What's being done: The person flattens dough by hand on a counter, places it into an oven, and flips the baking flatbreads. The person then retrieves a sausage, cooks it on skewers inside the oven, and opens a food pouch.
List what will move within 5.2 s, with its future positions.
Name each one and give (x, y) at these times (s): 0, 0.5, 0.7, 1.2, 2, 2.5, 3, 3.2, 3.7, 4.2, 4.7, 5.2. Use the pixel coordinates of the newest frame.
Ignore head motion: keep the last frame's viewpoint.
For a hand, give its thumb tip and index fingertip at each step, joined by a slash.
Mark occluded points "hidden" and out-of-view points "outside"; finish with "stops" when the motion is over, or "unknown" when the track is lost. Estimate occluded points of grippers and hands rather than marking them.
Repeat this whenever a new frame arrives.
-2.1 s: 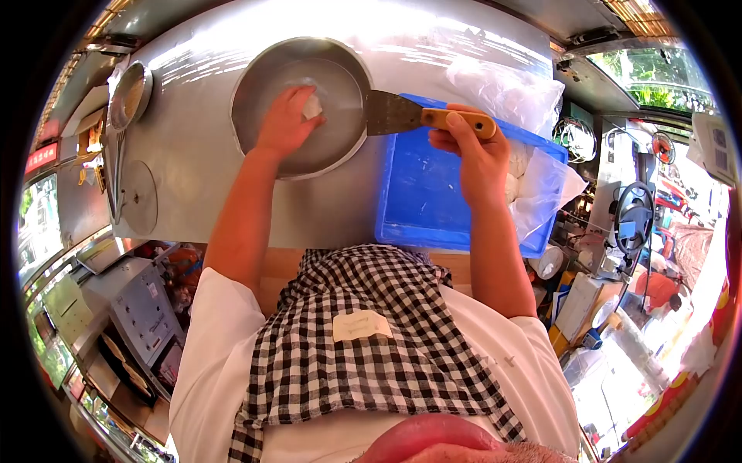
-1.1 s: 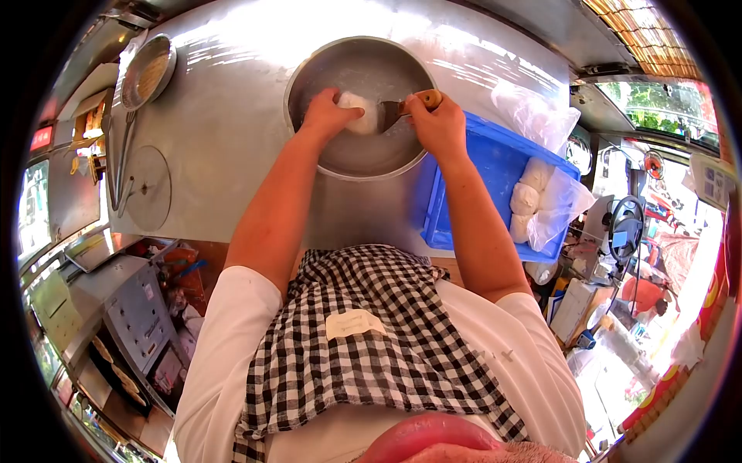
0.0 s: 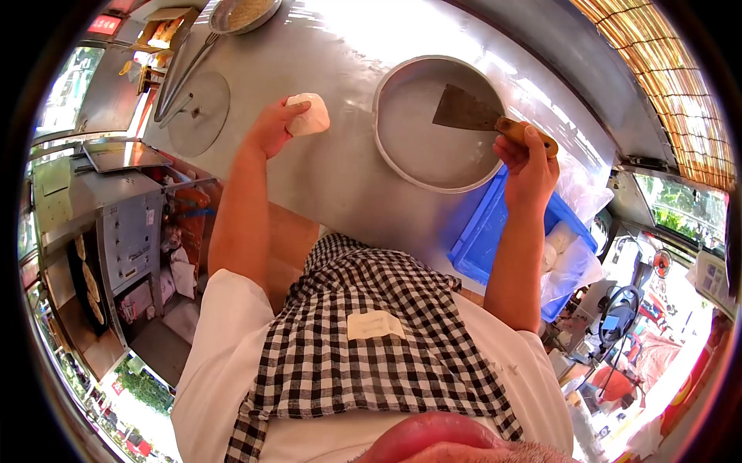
white dough piece (flatbread): (307, 115) (282, 104) (280, 101) (280, 102) (268, 100) (272, 95) (276, 103) (276, 103) (276, 103) (276, 103) (276, 103) (283, 103)
metal scraper with wooden handle: (493, 122) (404, 89) (392, 83) (378, 74) (333, 82) stops
left hand: (308, 103)/(311, 98) (285, 122)/(278, 83) (296, 98)/(285, 71) (301, 103)/(297, 77) (251, 100)/(247, 78) (240, 105)/(242, 85) (240, 105)/(243, 85) (241, 103)/(244, 84) (240, 102)/(243, 86) (243, 102)/(245, 86) (244, 101)/(246, 87) (288, 121)/(286, 90)
right hand: (532, 131)/(523, 124) (408, 74)/(408, 74) (393, 64)/(393, 66) (379, 55)/(381, 56) (272, 103)/(280, 75) (244, 110)/(254, 82) (238, 50)/(233, 62) outside/(229, 3) outside (266, 75)/(261, 88) (286, 65)/(278, 74) (315, 66)/(301, 77)

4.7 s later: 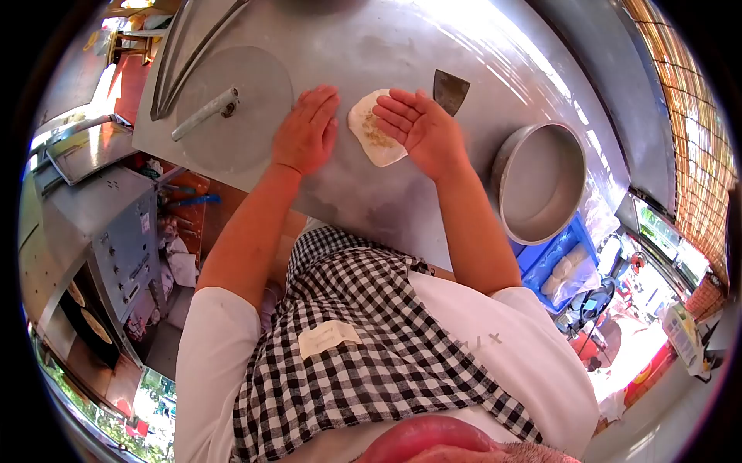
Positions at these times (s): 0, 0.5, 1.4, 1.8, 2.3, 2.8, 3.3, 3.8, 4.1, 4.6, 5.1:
white dough piece (flatbread): (380, 126) (384, 126) (391, 137) (380, 142) (375, 141) (372, 141) (374, 139) (376, 138) (379, 140) (385, 139) (387, 140)
metal scraper with wooden handle: (449, 100) (449, 100) (449, 100) (449, 100) (449, 100) (449, 100) (449, 100) (449, 100) (454, 108) (473, 92) (473, 92)
left hand: (332, 118)/(338, 97) (402, 161)/(408, 122) (392, 157)/(390, 114) (380, 195)/(392, 156) (377, 157)/(369, 109) (369, 187)/(372, 148) (319, 187)/(320, 161) (354, 186)/(363, 161) (387, 202)/(395, 163) (421, 184)/(436, 144) (386, 174)/(393, 133)
right hand: (422, 93)/(396, 95) (471, 120)/(443, 120) (476, 150)/(452, 151) (453, 136)/(433, 136) (420, 106)/(401, 103) (384, 100)/(388, 84) unknown

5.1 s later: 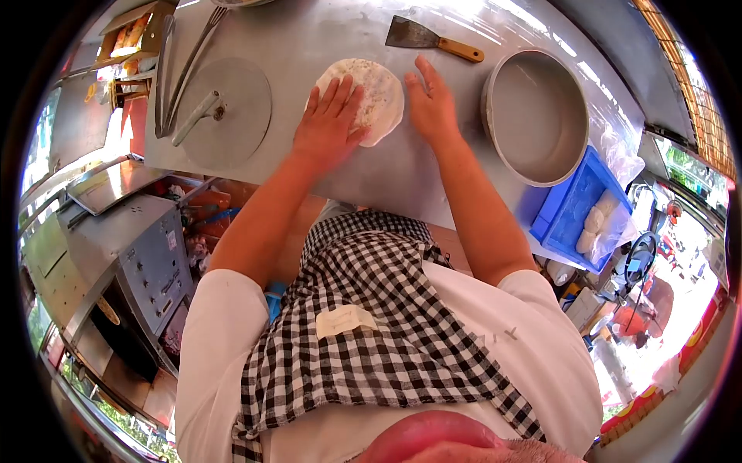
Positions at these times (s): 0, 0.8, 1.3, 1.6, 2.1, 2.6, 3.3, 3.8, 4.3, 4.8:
round metal dough press with handle: (223, 112) (223, 112) (223, 112) (223, 112) (223, 112) (223, 112) (325, 89) (360, 98) (353, 99) (351, 102)
left hand: (365, 133)/(359, 92) (340, 145)/(325, 104) (284, 152)/(270, 121) (271, 162)/(259, 139) (270, 151)/(261, 131) (208, 117)/(193, 103) (314, 88)/(317, 70) (348, 97)/(338, 69) (339, 99)/(323, 61) (343, 104)/(319, 64)
right hand: (409, 76)/(420, 61) (361, 76)/(344, 82) (343, 67)/(336, 71) (521, 68)/(524, 65) (526, 81)/(521, 84) (385, 75)/(386, 73) (442, 100)/(442, 93) (421, 109)/(428, 90) (367, 87)/(373, 56) (361, 87)/(370, 57)

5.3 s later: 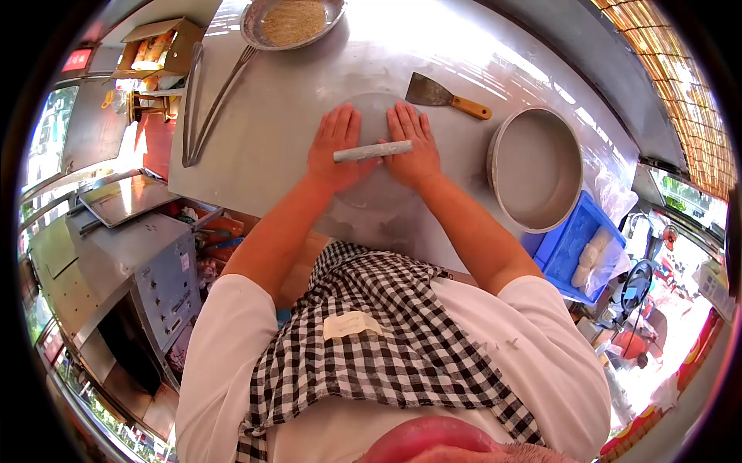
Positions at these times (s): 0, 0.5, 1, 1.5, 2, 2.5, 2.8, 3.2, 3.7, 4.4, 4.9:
round metal dough press with handle: (373, 152) (375, 149) (376, 147) (377, 147) (377, 147) (375, 140) (289, 112) (262, 153) stops
left hand: (375, 153)/(356, 110) (378, 163)/(360, 121) (380, 172)/(364, 129) (387, 179)/(373, 135) (349, 155)/(348, 120) (369, 143)/(357, 140) (279, 116)/(265, 116) (252, 157)/(244, 145) (357, 202)/(349, 163) (362, 171)/(350, 134) (363, 210)/(352, 174)
right hand: (383, 138)/(393, 108) (387, 139)/(397, 110) (389, 144)/(400, 114) (390, 148)/(400, 119) (392, 154)/(401, 126) (431, 160)/(450, 136) (438, 154)/(443, 142) (416, 154)/(429, 140) (408, 149)/(419, 140) (411, 144)/(415, 143) (389, 138)/(397, 140)

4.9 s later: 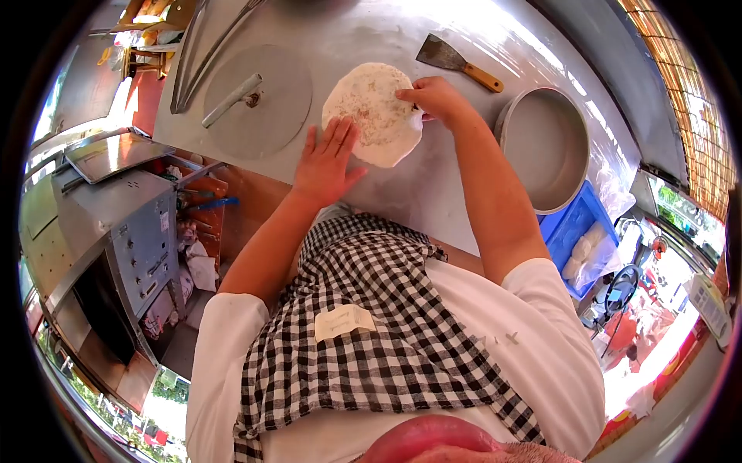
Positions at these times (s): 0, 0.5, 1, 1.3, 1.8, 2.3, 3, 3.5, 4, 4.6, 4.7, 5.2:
white dough piece (flatbread): (372, 115) (348, 123) (313, 198) (256, 260) (159, 367) (121, 375) (105, 358) (106, 342) (104, 340) (100, 341) stops
left hand: (359, 167)/(353, 127) (343, 128)/(343, 116) (312, 171)/(324, 155) (265, 213)/(272, 202) (161, 319)/(152, 301) (122, 359)/(111, 349) (105, 341)/(102, 338) (108, 325)/(105, 327) (101, 318)/(96, 320) (101, 310)/(94, 307) (100, 307)/(92, 305) (95, 307)/(88, 304)
right hand: (397, 94)/(404, 98) (358, 136)/(365, 134) (317, 238)/(328, 231) (290, 280)/(294, 267) (203, 369)/(183, 359) (152, 357)/(145, 352) (123, 331)/(119, 324) stops

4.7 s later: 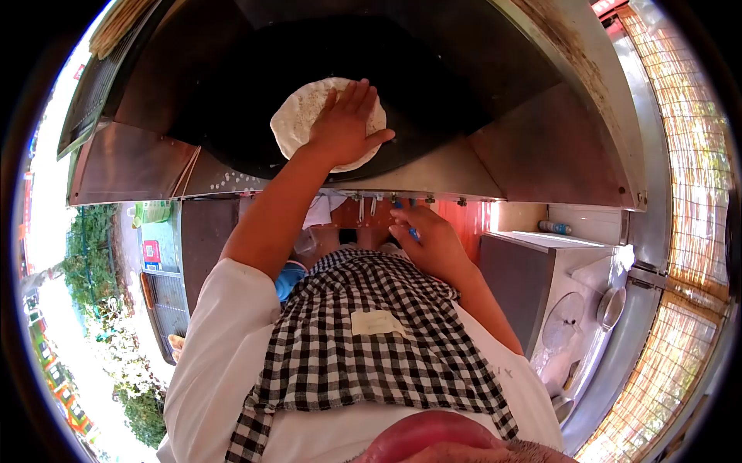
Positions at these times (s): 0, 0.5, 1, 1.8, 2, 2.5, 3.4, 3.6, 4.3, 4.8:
white dough piece (flatbread): (328, 124) (342, 124) (356, 122) (368, 117) (370, 115) (383, 116) (401, 109) (405, 108) (422, 101) (429, 96)
left hand: (391, 133)/(370, 87) (397, 122)/(380, 81) (405, 141)/(399, 95) (394, 181)/(390, 136) (404, 174)/(405, 129) (391, 184)/(390, 130) (377, 154)/(369, 102) (386, 179)/(388, 130) (439, 179)/(449, 132) (462, 155)/(467, 112)
right hand: (398, 226)/(399, 209) (410, 236)/(410, 219) (413, 241)/(414, 226) (398, 234)/(400, 217) (396, 236)/(397, 219) (403, 238)/(403, 222) (399, 239)/(401, 222) (400, 238)/(402, 222) (406, 238)/(409, 221) (418, 241)/(421, 224)

